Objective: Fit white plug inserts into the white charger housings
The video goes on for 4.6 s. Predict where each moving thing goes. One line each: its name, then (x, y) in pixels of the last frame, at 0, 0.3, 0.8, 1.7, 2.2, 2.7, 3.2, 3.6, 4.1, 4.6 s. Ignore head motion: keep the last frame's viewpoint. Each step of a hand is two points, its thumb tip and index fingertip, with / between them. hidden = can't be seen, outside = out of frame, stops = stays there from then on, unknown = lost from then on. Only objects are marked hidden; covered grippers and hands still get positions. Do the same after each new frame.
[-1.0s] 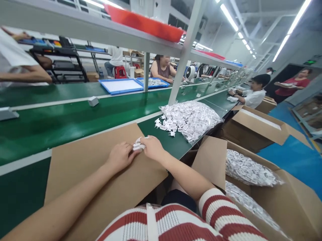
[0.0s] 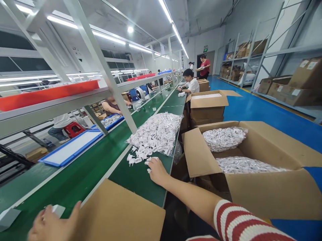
white charger housing with plug insert: (57, 212) (30, 234) (30, 234) (30, 234) (30, 234) hidden hidden hidden hidden hidden
white charger housing: hidden hidden hidden (94, 161) (94, 161) (94, 161) (94, 161) (94, 161) (94, 161) (108, 163)
white plug insert: (149, 161) (149, 163) (151, 167) (150, 168) (148, 167) (148, 171) stops
left hand: (87, 201)/(65, 195) (120, 202)/(116, 190) (124, 205)/(123, 194) (124, 204)/(124, 194) (124, 205)/(124, 194) (124, 204)/(124, 194) (125, 203)/(124, 193) (124, 202)/(123, 193) (105, 167)/(95, 164) (106, 165)/(100, 169)
right hand: (151, 169)/(146, 165) (153, 170)/(146, 166) (154, 170)/(147, 163) (152, 169)/(149, 170) (148, 170)/(144, 167) (148, 172)/(145, 170) (151, 172)/(149, 173) (150, 173)/(146, 170) stops

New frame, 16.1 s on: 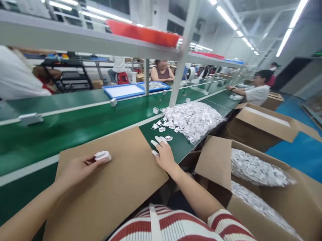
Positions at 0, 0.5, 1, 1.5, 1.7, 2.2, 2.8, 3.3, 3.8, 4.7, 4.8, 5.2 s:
white charger housing: (103, 158) outside outside stops
white plug insert: (101, 155) hidden hidden hidden hidden hidden outside stops
white charger housing: (156, 110) (156, 110) (156, 110) (156, 110) (144, 114) (134, 135) (125, 162) (126, 163) (128, 163) (129, 162) stops
white plug insert: hidden (159, 136) (158, 138) (163, 140) (163, 139) (167, 139) (151, 157) (150, 165) (145, 165) (135, 156) stops
right hand: (154, 151)/(150, 142) (162, 144)/(161, 139) (164, 143)/(163, 139) (166, 144)/(163, 141) (166, 144)/(163, 141) (168, 143)/(169, 135) (144, 161)/(143, 148) (142, 170)/(137, 166) (140, 173)/(137, 161) (133, 161)/(125, 161) (134, 161)/(126, 161) (134, 161)/(128, 164)

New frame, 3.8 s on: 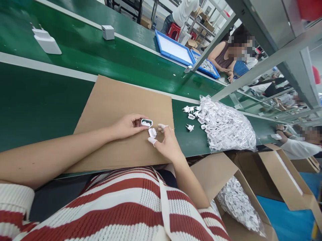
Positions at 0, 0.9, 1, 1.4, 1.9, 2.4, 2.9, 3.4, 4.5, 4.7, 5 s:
white charger housing: (147, 123) (145, 122) (144, 123) (146, 122) (148, 119) (142, 64) (81, 61) stops
white plug insert: (152, 133) (147, 120) (147, 121) (150, 121) (150, 116) (143, 59) (77, 52) stops
white plug insert: (190, 128) (190, 128) (190, 128) (190, 128) (190, 128) (190, 123) (191, 126) (186, 128) (185, 132) stops
left hand: (149, 128)/(149, 122) (149, 128)/(150, 120) (149, 128)/(150, 119) (148, 127)/(150, 118) (150, 122)/(143, 121) (151, 65)/(138, 65) unknown
right hand: (155, 139)/(157, 127) (156, 125)/(149, 120) (156, 126)/(149, 121) (155, 125)/(149, 124) (164, 126)/(162, 116) (182, 127)/(185, 121) (184, 130)/(185, 124) (180, 133)/(181, 127) (179, 138)/(180, 130) (179, 137)/(183, 130) (181, 136)/(188, 130)

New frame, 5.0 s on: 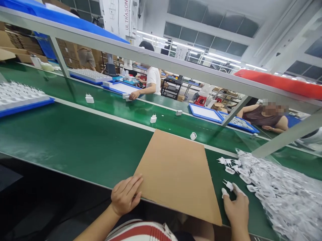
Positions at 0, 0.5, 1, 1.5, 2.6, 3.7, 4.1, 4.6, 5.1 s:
white charger housing: (193, 136) (193, 136) (193, 136) (193, 136) (179, 153) (186, 164) (185, 165) (186, 166) (195, 177)
white plug insert: (229, 185) (227, 188) (231, 186) (233, 182) (232, 176) (193, 161) (194, 160) (197, 162) (211, 170)
left hand: (138, 189)/(143, 179) (137, 186)/(144, 176) (138, 184)/(145, 175) (167, 139)/(173, 134) (192, 156)/(191, 151) (194, 167)/(194, 163) (191, 167)/(187, 166) (200, 169)/(198, 168) (208, 175)/(215, 168)
right hand: (225, 190)/(233, 185) (226, 190)/(229, 185) (235, 187)/(231, 184) (230, 182)/(229, 178) (233, 178)/(232, 175) (197, 166)/(191, 160) (197, 167)/(191, 162) (198, 170)/(200, 159) (208, 178)/(213, 166)

